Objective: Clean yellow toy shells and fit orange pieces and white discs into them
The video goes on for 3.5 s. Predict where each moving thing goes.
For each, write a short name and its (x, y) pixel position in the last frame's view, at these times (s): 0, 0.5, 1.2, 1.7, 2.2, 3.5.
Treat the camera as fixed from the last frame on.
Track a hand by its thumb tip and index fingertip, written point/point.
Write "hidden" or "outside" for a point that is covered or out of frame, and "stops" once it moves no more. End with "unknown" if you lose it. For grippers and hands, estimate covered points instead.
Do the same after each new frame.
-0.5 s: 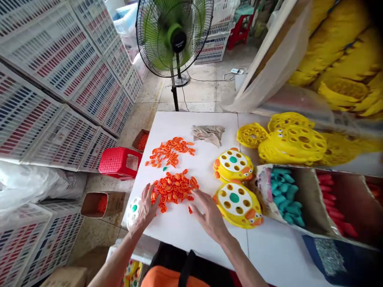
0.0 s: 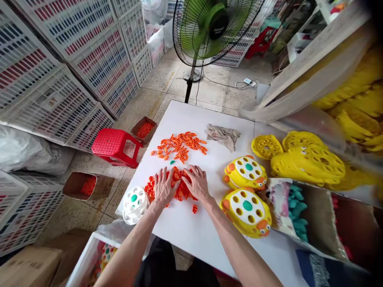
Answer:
pile of orange plastic pieces: (178, 185) (185, 199) (177, 203) stops
left hand: (179, 182)/(174, 170) (190, 198)/(190, 186) (166, 177)/(167, 165) (162, 159)/(159, 144) (162, 162)/(160, 148) (153, 165)/(155, 161)
right hand: (184, 177)/(183, 170) (195, 196)/(192, 185) (191, 187)/(189, 179) (174, 171)/(175, 164) (170, 165)/(171, 160) (165, 150)/(165, 147)

